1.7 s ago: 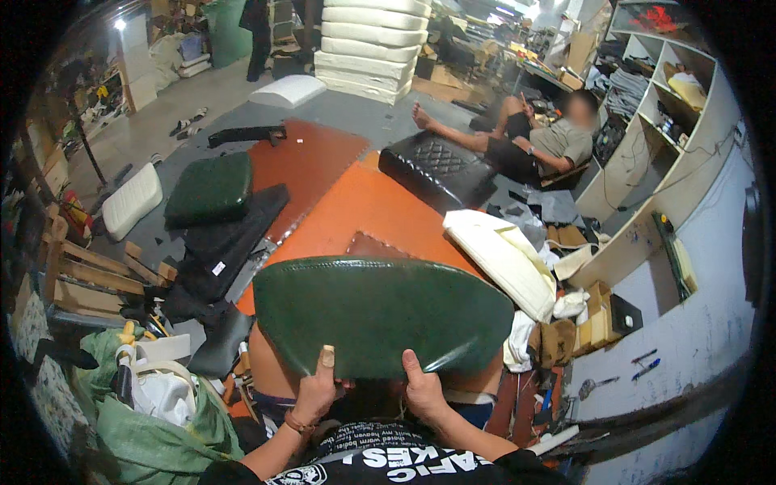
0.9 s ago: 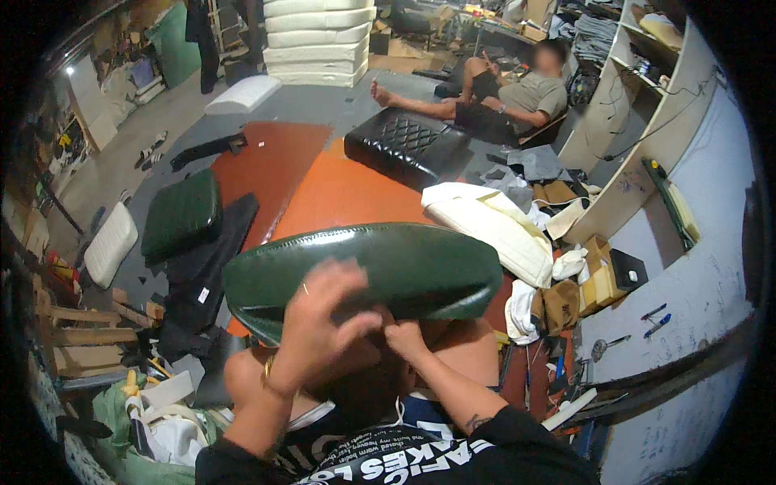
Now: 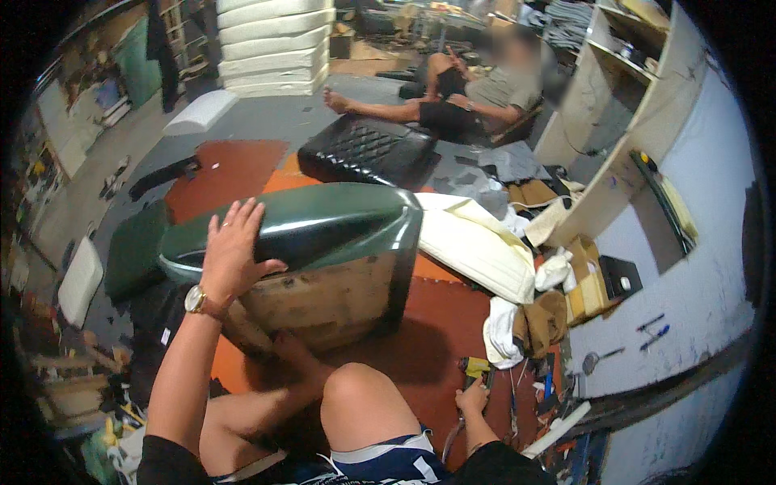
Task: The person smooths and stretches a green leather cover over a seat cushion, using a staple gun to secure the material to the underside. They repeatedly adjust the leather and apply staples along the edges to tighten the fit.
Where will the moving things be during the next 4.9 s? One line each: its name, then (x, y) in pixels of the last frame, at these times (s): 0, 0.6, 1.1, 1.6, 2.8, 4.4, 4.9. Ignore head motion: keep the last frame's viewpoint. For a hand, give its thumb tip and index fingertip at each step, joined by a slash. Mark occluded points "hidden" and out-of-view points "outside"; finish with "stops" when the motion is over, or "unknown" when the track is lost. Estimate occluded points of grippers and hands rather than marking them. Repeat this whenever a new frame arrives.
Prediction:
green leather seat cushion: (303, 261) (295, 260) (296, 272) (299, 323) (285, 347) (256, 374) (265, 357)
yellow pneumatic staple gun: (475, 371) (354, 325) (330, 344) hidden hidden hidden hidden
left hand: (277, 270)/(261, 205) (295, 269)/(275, 211) (292, 279)/(273, 226) (145, 300)/(167, 291) (224, 386)/(218, 358) (231, 391)/(189, 344) (223, 388)/(185, 341)
right hand: (460, 392)/(487, 381) (367, 332)/(377, 303) (352, 344)/(357, 319) (422, 370)/(462, 333) (246, 382)/(249, 398) (254, 404)/(255, 388) (242, 375)/(248, 354)

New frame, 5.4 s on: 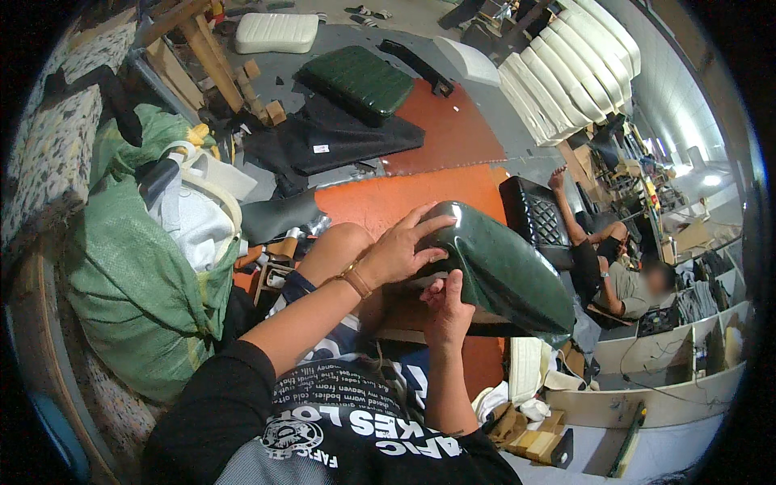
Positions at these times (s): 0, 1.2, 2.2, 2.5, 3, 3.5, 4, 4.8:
green leather seat cushion: (497, 276) (497, 278) (490, 231) (495, 235) (500, 248) (495, 251) (487, 293) (494, 291)
yellow pneumatic staple gun: hidden hidden (431, 419) (443, 404) (452, 261) (475, 315) (471, 345) (462, 391)
left hand: (441, 257)/(453, 220) (449, 273)/(449, 215) (460, 195)/(452, 151) (461, 204)/(456, 156) (452, 223)/(451, 173) (442, 234)/(444, 179) (456, 256)/(455, 209) (447, 299)/(478, 223)
right hand: (452, 271)/(445, 269) (438, 276)/(432, 271) (407, 411)/(411, 415) (431, 394)/(435, 393) (436, 275)/(456, 246) (450, 328)/(466, 314) (446, 341)/(446, 333) (431, 310)/(420, 318)

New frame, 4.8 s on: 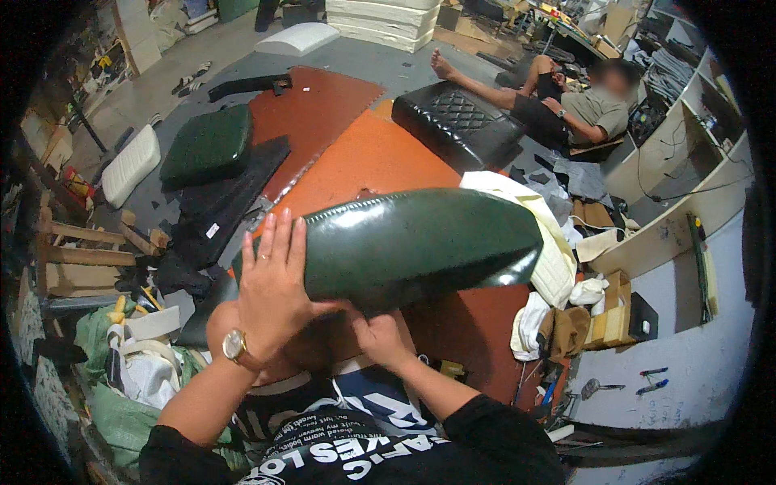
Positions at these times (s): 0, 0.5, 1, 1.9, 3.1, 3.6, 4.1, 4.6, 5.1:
green leather seat cushion: (400, 252) (373, 205) (368, 207) (371, 205) (366, 211) (368, 216) (409, 246) (413, 280) (439, 303)
yellow pneumatic staple gun: (450, 370) (447, 370) (461, 304) (340, 251) (284, 268) (315, 269) (472, 368) (474, 373) (477, 379)
left hand: (340, 307)/(297, 218) (321, 215)/(294, 149) (326, 224)/(305, 158) (320, 205)/(317, 161) (279, 163)/(287, 165) (277, 166)/(281, 169) (275, 218)/(278, 208) (289, 216)/(278, 216) (517, 313)/(531, 276)
right hand: (353, 317)/(356, 326) (427, 380)/(462, 363) (441, 321)/(449, 316) (346, 266)/(356, 256) (307, 281)/(307, 254) (334, 289)/(337, 267) (454, 355)/(470, 349) (495, 306)/(477, 299) (479, 334)/(469, 329)

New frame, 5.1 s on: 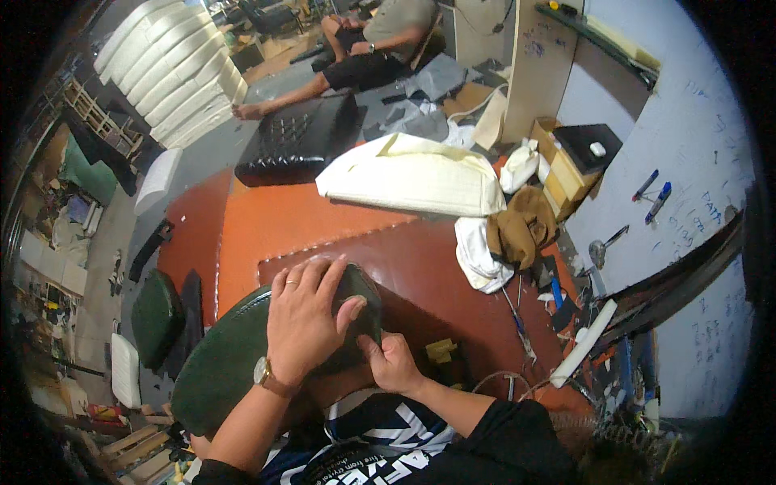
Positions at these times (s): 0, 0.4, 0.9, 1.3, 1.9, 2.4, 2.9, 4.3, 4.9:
green leather seat cushion: (273, 349) (284, 342) (259, 280) (247, 275) (236, 281) (232, 280) (244, 284) (228, 327) (231, 328)
yellow pneumatic staple gun: (444, 355) (444, 355) (444, 355) (444, 354) (424, 306) (321, 296) (329, 293) (482, 326) (482, 326)
left hand: (359, 302)/(343, 257) (374, 338)/(338, 270) (304, 250)/(281, 192) (281, 239)/(268, 191) (277, 226)/(272, 195) (287, 230)/(278, 195) (250, 298)/(232, 238) (290, 302)/(238, 264) (182, 350)/(166, 341)
right hand: (358, 338)/(357, 336) (361, 354)/(352, 342) (299, 263)/(291, 257) (426, 365)/(439, 358) (417, 326)/(428, 328) (332, 275)/(316, 295) (336, 271)/(326, 294) (449, 280)/(460, 255) (299, 255)/(304, 212)

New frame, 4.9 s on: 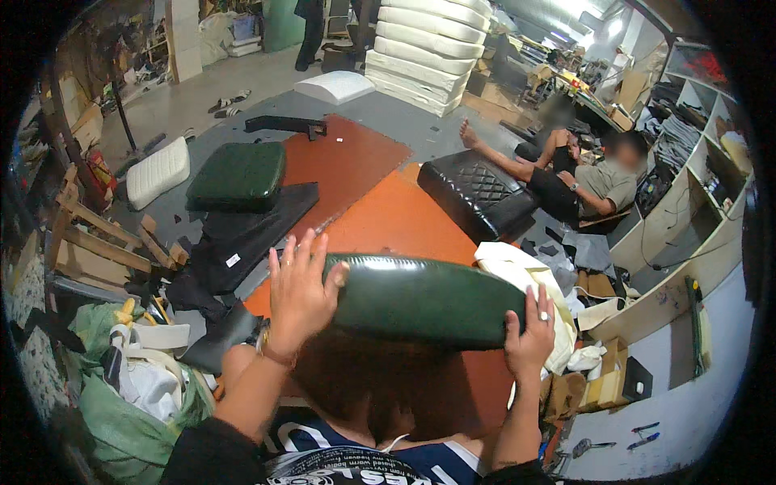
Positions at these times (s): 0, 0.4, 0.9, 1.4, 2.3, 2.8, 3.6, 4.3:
green leather seat cushion: (418, 309) (403, 372) (379, 363) (389, 350) (373, 372) (373, 369) (318, 252) (412, 290)
left hand: (343, 274)/(321, 243) (249, 347)/(259, 339) (233, 317)/(248, 317) (327, 364)/(331, 338) (316, 357)/(312, 337) (308, 386)/(308, 361) (168, 269)/(179, 231) (258, 277)/(285, 254)
right hand: (515, 316)/(536, 293) (525, 406)/(537, 392) (447, 450)/(476, 424) (358, 454)/(370, 380) (457, 420)/(467, 402) (478, 397)/(454, 400) (423, 257)/(406, 255) (555, 272)/(543, 267)

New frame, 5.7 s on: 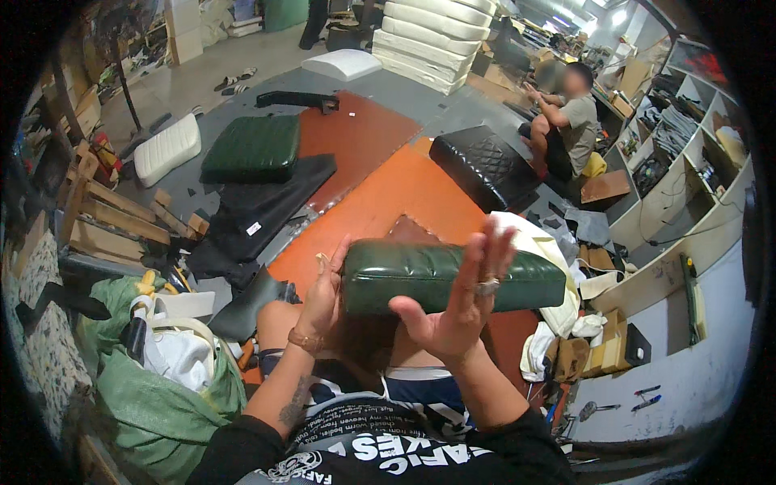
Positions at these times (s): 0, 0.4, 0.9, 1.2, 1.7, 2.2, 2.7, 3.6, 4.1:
green leather seat cushion: (449, 279) (457, 277) (446, 230) (444, 212) (442, 201) (436, 199) (431, 200) (464, 239) (455, 257)
yellow pneumatic staple gun: hidden (504, 395) (504, 395) (503, 395) (499, 406) (471, 227) (381, 208) (470, 330) (501, 376)
left hand: (325, 248)/(356, 235) (333, 286)/(366, 258) (341, 164)/(376, 183) (345, 137)/(376, 154) (355, 122)/(380, 146) (357, 128)/(381, 157) (362, 134)/(386, 159) (353, 227)/(357, 208) (324, 187)/(348, 179)
right hand: (378, 306)/(406, 250) (388, 369)/(388, 351) (495, 263)/(512, 243) (494, 402)/(510, 398) (486, 411)/(494, 411) (459, 252)/(463, 231) (394, 229)/(400, 204) (568, 286)/(574, 285) (542, 319)/(522, 314)

